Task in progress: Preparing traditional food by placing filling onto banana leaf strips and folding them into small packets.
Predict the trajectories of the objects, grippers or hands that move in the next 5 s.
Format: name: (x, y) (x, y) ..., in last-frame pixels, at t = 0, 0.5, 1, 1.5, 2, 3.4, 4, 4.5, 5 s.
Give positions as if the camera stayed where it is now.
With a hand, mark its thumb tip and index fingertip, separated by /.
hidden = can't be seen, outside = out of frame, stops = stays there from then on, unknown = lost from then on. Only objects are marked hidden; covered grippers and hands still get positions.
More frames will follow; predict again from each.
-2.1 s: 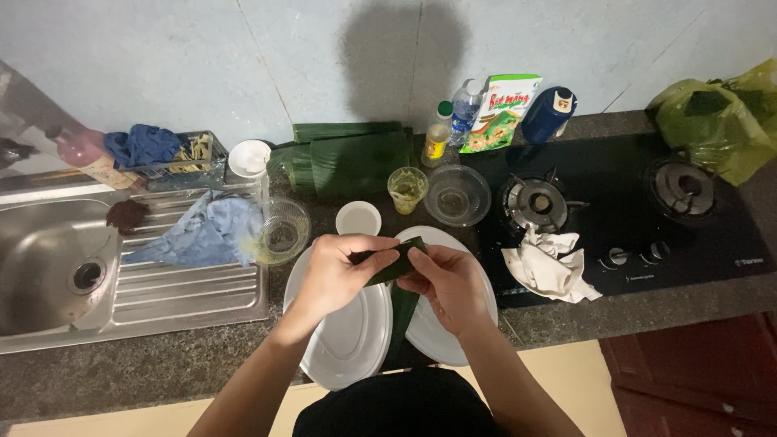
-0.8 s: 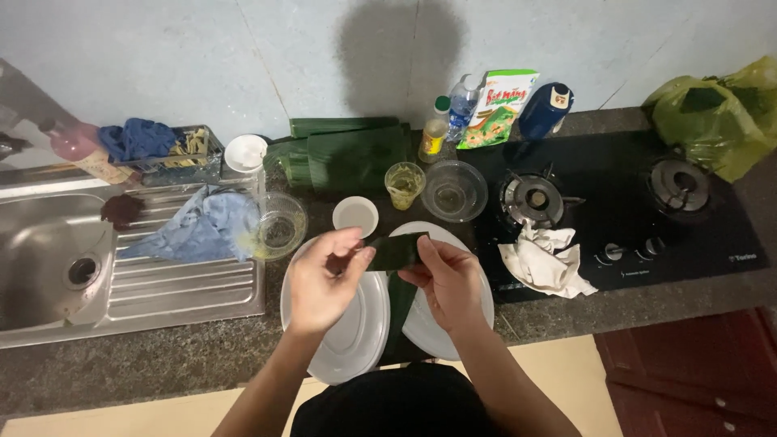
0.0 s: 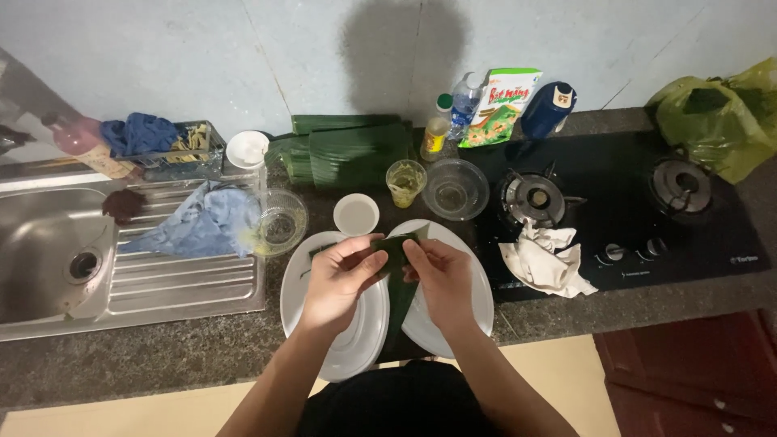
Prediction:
left hand: (387, 250)/(383, 234) (378, 248)/(376, 235) (377, 254)/(375, 243) (383, 251)/(375, 240) (385, 246)/(379, 235) (376, 251)/(377, 249) (380, 258)/(373, 252) (379, 246)/(375, 249) (373, 250)/(369, 253)
right hand: (404, 242)/(401, 249) (440, 241)/(436, 253) (410, 256)/(409, 261) (413, 257)/(432, 254) (414, 270)/(421, 247) (413, 249)/(420, 235) (407, 249)/(411, 245) (413, 255)/(413, 258) (407, 253)/(406, 251)

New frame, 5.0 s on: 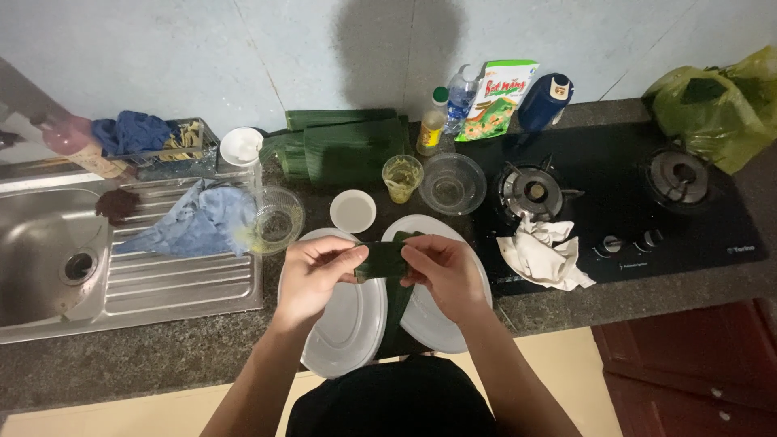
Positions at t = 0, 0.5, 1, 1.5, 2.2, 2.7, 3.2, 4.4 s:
folded banana leaf packet: (381, 260) (377, 259) (376, 257) (379, 261) (378, 255) (392, 253) (379, 263) (401, 275)
left hand: (369, 248)/(365, 251) (364, 250)/(358, 251) (368, 248)/(359, 249) (368, 252)/(365, 251) (370, 248)/(368, 248) (388, 248)/(384, 248) (369, 257)/(366, 255) (386, 274)/(388, 270)
right hand: (403, 250)/(402, 248) (399, 250)/(394, 246) (395, 270)/(397, 242) (405, 259)/(403, 261) (492, 273)/(496, 269) (508, 298)/(506, 294) (519, 286)/(522, 287) (396, 292)/(402, 292)

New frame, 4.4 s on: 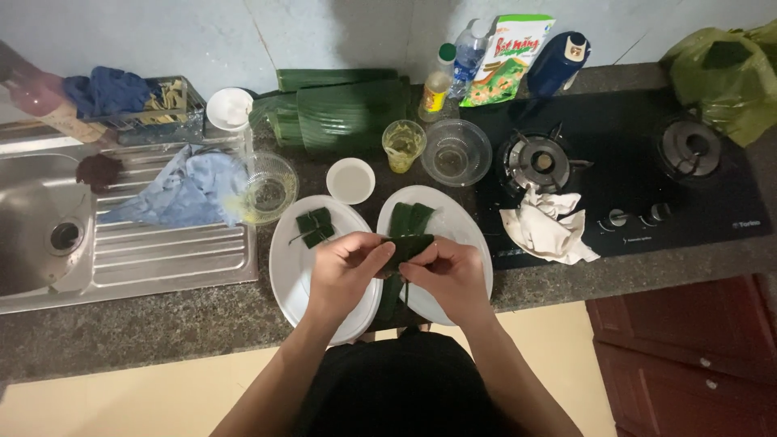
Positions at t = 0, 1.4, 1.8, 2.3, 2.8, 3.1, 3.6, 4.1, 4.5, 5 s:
folded banana leaf packet: (407, 250) (418, 239) (430, 214) (424, 212) (410, 226) (400, 245) (395, 257) (393, 263) (392, 273) (393, 274)
thin banana leaf tie strip: (407, 289) (422, 264) (426, 245) (418, 259) (419, 264) (413, 265) (400, 251) (405, 255) (410, 259) (406, 268)
left hand: (390, 248)/(392, 244) (390, 244)/(401, 250) (409, 247)/(417, 238) (413, 240)/(417, 241) (403, 232)/(414, 228) (396, 233)/(403, 232) (392, 235)/(397, 235) (396, 240)/(401, 241) (391, 252)/(414, 253) (393, 272)/(411, 251)
right hand: (401, 268)/(408, 268) (418, 260)/(425, 258) (425, 231)/(429, 230) (415, 233)/(420, 226) (408, 248)/(409, 237) (401, 259)/(407, 241) (391, 264)/(396, 250) (401, 269)/(405, 259) (403, 278)/(405, 271) (402, 285)/(403, 275)

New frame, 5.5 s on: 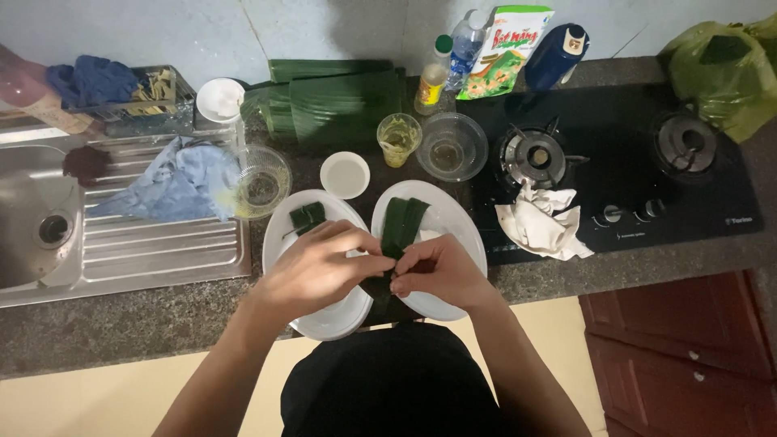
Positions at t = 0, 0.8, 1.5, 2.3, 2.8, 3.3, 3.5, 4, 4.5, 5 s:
folded banana leaf packet: (379, 282) (387, 254) (384, 253) (387, 249) (389, 251) (388, 252) (386, 254) stops
thin banana leaf tie strip: (392, 272) (395, 250) (377, 250) (387, 247) (384, 242) (388, 232) (384, 235) (391, 244) (389, 259) (386, 250)
left hand: (378, 268)/(386, 268) (377, 245)/(391, 256) (386, 257)/(394, 243) (368, 244)/(386, 247) (373, 245)/(380, 239) (353, 234)/(376, 237) (357, 230)/(379, 230) (375, 244)/(381, 242) (377, 269)/(384, 261) (381, 252)/(385, 250)
right hand: (389, 286)/(392, 274) (397, 250)/(398, 241) (388, 249)/(391, 246) (390, 242)/(401, 241) (394, 241)/(401, 243) (391, 245)/(399, 247) (388, 249)/(397, 249) (390, 252)/(401, 252) (388, 253)/(396, 253) (391, 248)/(400, 250)

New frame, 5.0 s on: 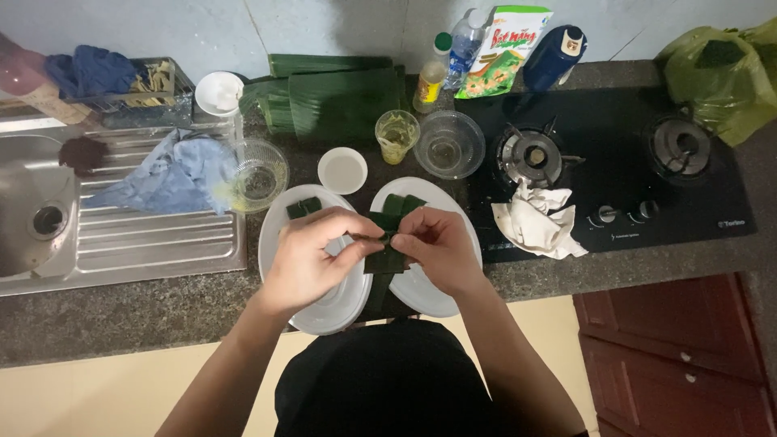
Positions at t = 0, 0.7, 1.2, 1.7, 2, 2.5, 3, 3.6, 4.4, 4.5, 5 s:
folded banana leaf packet: (385, 248) (384, 251) (384, 256) (381, 248) (382, 244) (384, 258) (396, 270) (390, 269) (385, 267) stops
left hand: (377, 239)/(380, 237) (359, 239)/(362, 239) (367, 247)/(372, 242) (361, 232)/(353, 226) (359, 227)/(349, 220) (378, 235)/(358, 212) (382, 235)/(384, 235) (389, 249)/(387, 234) (368, 237)/(374, 241) (366, 237)/(374, 238) (365, 233)/(370, 234)
right hand: (387, 239)/(396, 241) (386, 265)/(405, 257) (389, 267)/(408, 263) (399, 267)/(412, 268) (407, 254)/(421, 261) (398, 244)/(412, 251) (389, 255)/(409, 247) (386, 255)/(408, 239) (381, 249)/(393, 241) (381, 249)/(391, 241) (379, 254)/(386, 244)

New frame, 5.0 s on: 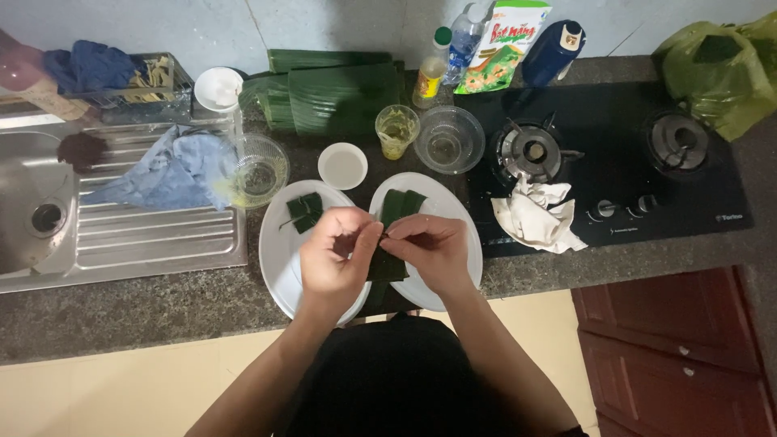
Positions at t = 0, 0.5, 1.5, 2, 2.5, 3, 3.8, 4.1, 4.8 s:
folded banana leaf packet: (387, 260) (390, 261) (378, 256) (377, 247) (381, 234) (384, 225) (390, 211) (389, 216) (393, 222)
thin banana leaf tie strip: (384, 234) (388, 237) (377, 234) (375, 226) (381, 211) (390, 213) (390, 208) (385, 211) (386, 218)
left hand: (369, 222)/(374, 223) (378, 236)/(392, 223) (367, 240)/(375, 232) (374, 232)/(375, 219) (368, 205)/(373, 207) (367, 197)/(373, 201) (371, 196)/(376, 198) (372, 201)/(376, 200) (365, 219)/(373, 214)
right hand: (382, 244)/(389, 234) (385, 240)/(395, 235) (379, 235)/(385, 227) (377, 226)/(382, 217) (393, 214)/(392, 208) (409, 214)/(415, 204) (439, 194)/(424, 179) (405, 219)/(400, 186) (400, 223)/(403, 194)

